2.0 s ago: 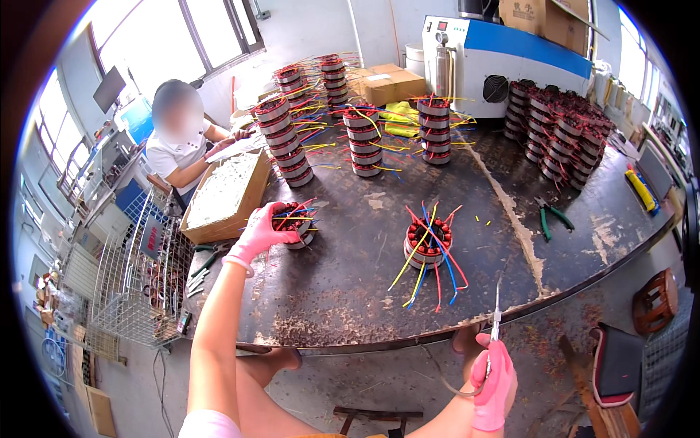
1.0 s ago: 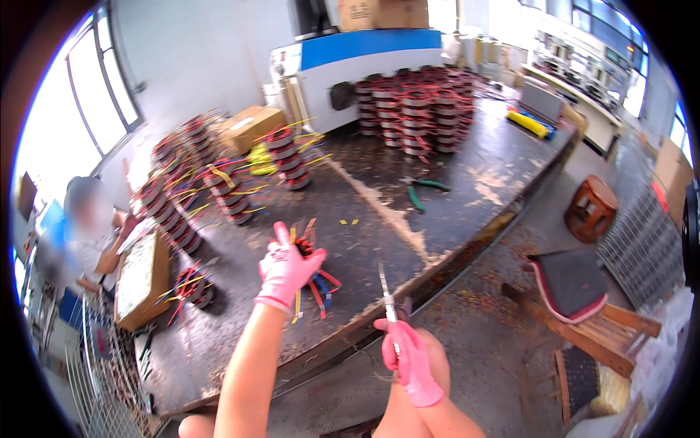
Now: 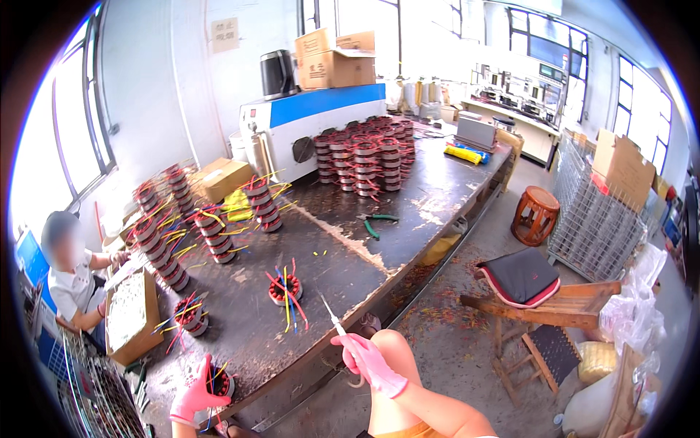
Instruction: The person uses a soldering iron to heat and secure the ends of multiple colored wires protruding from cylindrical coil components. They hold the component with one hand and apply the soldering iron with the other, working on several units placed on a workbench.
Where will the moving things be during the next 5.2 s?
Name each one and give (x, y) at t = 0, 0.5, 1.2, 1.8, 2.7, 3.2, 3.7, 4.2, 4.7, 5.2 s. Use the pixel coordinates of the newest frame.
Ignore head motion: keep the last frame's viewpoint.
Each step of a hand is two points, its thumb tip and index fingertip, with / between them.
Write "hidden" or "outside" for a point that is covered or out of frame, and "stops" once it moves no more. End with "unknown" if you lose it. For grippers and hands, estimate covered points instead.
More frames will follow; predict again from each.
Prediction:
slim metal soldering torch: (339, 327) (331, 358) (326, 359) (337, 366) (333, 361) (338, 360) (332, 370) (325, 373) (307, 394) (299, 417)
left hand: (228, 404)/(204, 356) (220, 396)/(203, 365) outside outside outside outside outside (260, 400)/(245, 372) (235, 400)/(205, 367) (235, 403)/(208, 368)
right hand: (342, 336)/(332, 344) (336, 367)/(328, 375) (349, 371)/(337, 381) (347, 374)/(336, 382) (344, 376)/(336, 383) (349, 376)/(340, 382) (343, 377)/(332, 384) (333, 381)/(326, 390) (316, 403)/(313, 411) (309, 425)/(307, 432)

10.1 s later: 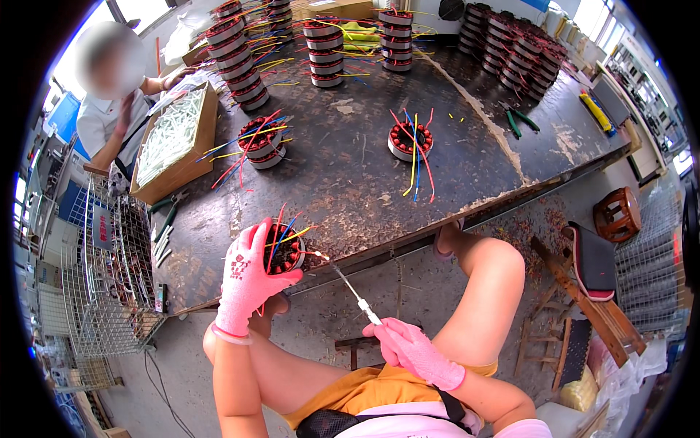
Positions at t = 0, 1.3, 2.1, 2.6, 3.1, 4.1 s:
stator coil with colored wires: (281, 250) (281, 250) (259, 240) stops
left hand: (296, 276)/(268, 220) (293, 275)/(267, 220) (276, 252)/(236, 210) (278, 253)/(238, 212) unknown

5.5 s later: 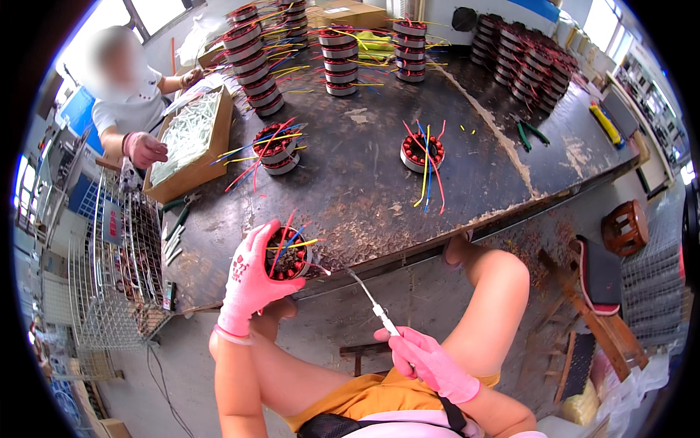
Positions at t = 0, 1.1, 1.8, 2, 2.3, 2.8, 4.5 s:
left hand: (298, 280)/(277, 223) (301, 289)/(294, 232) stops

